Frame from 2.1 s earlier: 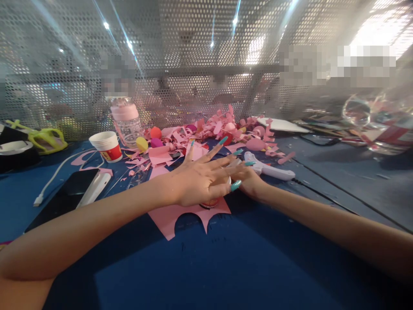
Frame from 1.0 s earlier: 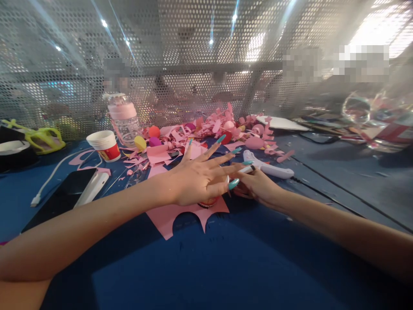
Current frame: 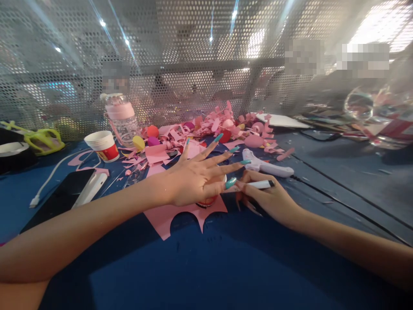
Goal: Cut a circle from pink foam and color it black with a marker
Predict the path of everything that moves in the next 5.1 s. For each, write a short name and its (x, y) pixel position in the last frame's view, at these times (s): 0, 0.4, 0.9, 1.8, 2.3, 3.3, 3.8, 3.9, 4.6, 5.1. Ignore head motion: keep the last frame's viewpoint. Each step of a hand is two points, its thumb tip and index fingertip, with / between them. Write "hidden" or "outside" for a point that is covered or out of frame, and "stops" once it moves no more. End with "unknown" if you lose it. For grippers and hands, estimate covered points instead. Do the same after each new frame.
white marker with black end: (253, 185) (256, 194) (258, 203) (253, 210) (249, 211) (252, 200) (261, 179) (265, 176) (267, 167) (257, 168)
red and white paper cup: (208, 194) (210, 194) (211, 193) (209, 194) (204, 193) (205, 192) (205, 191) (206, 188) (163, 131) (158, 145)
right hand: (235, 184)/(247, 192) (237, 189)/(253, 200) (240, 199)/(250, 213) (235, 207)/(246, 222) (231, 210)/(242, 222) (234, 197)/(249, 211) (248, 173)/(260, 186) (254, 166)/(265, 180) (255, 160)/(255, 164) (246, 164)/(242, 166)

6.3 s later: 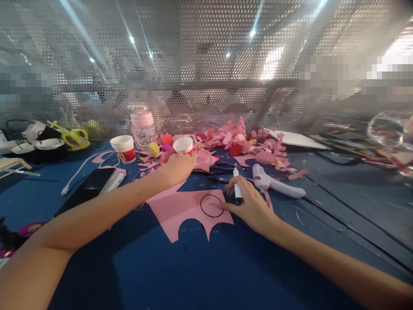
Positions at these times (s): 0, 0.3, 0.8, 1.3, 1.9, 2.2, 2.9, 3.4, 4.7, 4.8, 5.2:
pink foam sheet: (188, 209) (185, 215) (201, 189) (206, 183) (199, 192) (199, 192) (199, 192) (199, 192) (199, 192) (199, 192) (207, 195)
white marker with black end: (237, 186) (234, 191) (253, 176) (264, 172) (246, 181) (239, 187) (247, 198) (257, 208) (210, 150) (212, 152) (205, 154)
blue-handled scissors: (218, 174) (218, 174) (218, 174) (218, 174) (218, 174) (218, 174) (218, 174) (218, 174) (218, 156) (231, 144) (260, 160)
left hand: (183, 164)/(192, 153) (185, 157)/(191, 151) (195, 151)/(195, 152) (195, 151)/(194, 155) (211, 153)/(210, 162) (223, 158)/(217, 165) (227, 169)/(217, 175) (224, 186)/(220, 193) (198, 150)/(197, 165) (197, 150)/(197, 165) (192, 154)/(191, 159)
right hand: (216, 202)/(229, 193) (216, 199)/(230, 194) (231, 180)/(245, 179) (239, 177)/(253, 176) (251, 202)/(239, 198) (244, 206)/(232, 205) (247, 210)/(236, 212) (269, 223)/(252, 228) (228, 158)/(226, 156) (238, 151)/(239, 147) (249, 154)/(250, 170)

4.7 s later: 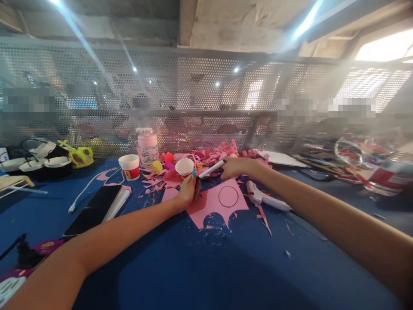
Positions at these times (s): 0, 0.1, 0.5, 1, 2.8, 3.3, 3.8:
pink foam sheet: (212, 202) (212, 202) (210, 208) (205, 210) (214, 164) (214, 178) (211, 181)
white marker with black end: (210, 170) (212, 171) (206, 172) (213, 182) stops
blue-handled scissors: (216, 174) (227, 164) (251, 178) (252, 194) hidden (253, 204) (250, 202)
left hand: (199, 169)/(198, 182) (198, 169)/(198, 182) (193, 172)/(192, 176) (207, 211)/(208, 185) (209, 175)/(219, 144) (214, 185)/(224, 151) (217, 192)/(229, 152)
right hand: (225, 176)/(223, 174) (233, 170)/(233, 167) (242, 173)/(244, 187) (264, 179)/(246, 198) unknown

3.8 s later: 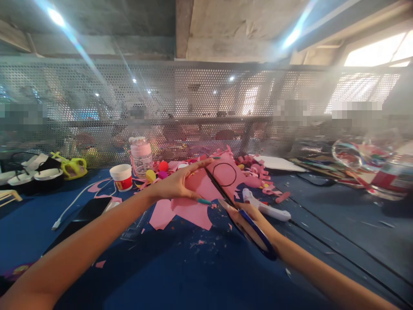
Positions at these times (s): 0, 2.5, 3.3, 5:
pink foam sheet: (197, 191) (194, 231) stops
blue-handled scissors: (240, 214) (243, 215) (249, 212) (248, 217)
small pink foam piece with drawn circle: hidden (202, 154) (223, 164) (216, 175)
left hand: (205, 203)/(216, 160) (198, 164)/(192, 149) (212, 198)/(220, 172) (219, 194)/(217, 177)
right hand: (222, 207)/(234, 219) (226, 206)/(235, 219) (238, 196)/(232, 206) (234, 201)/(235, 217)

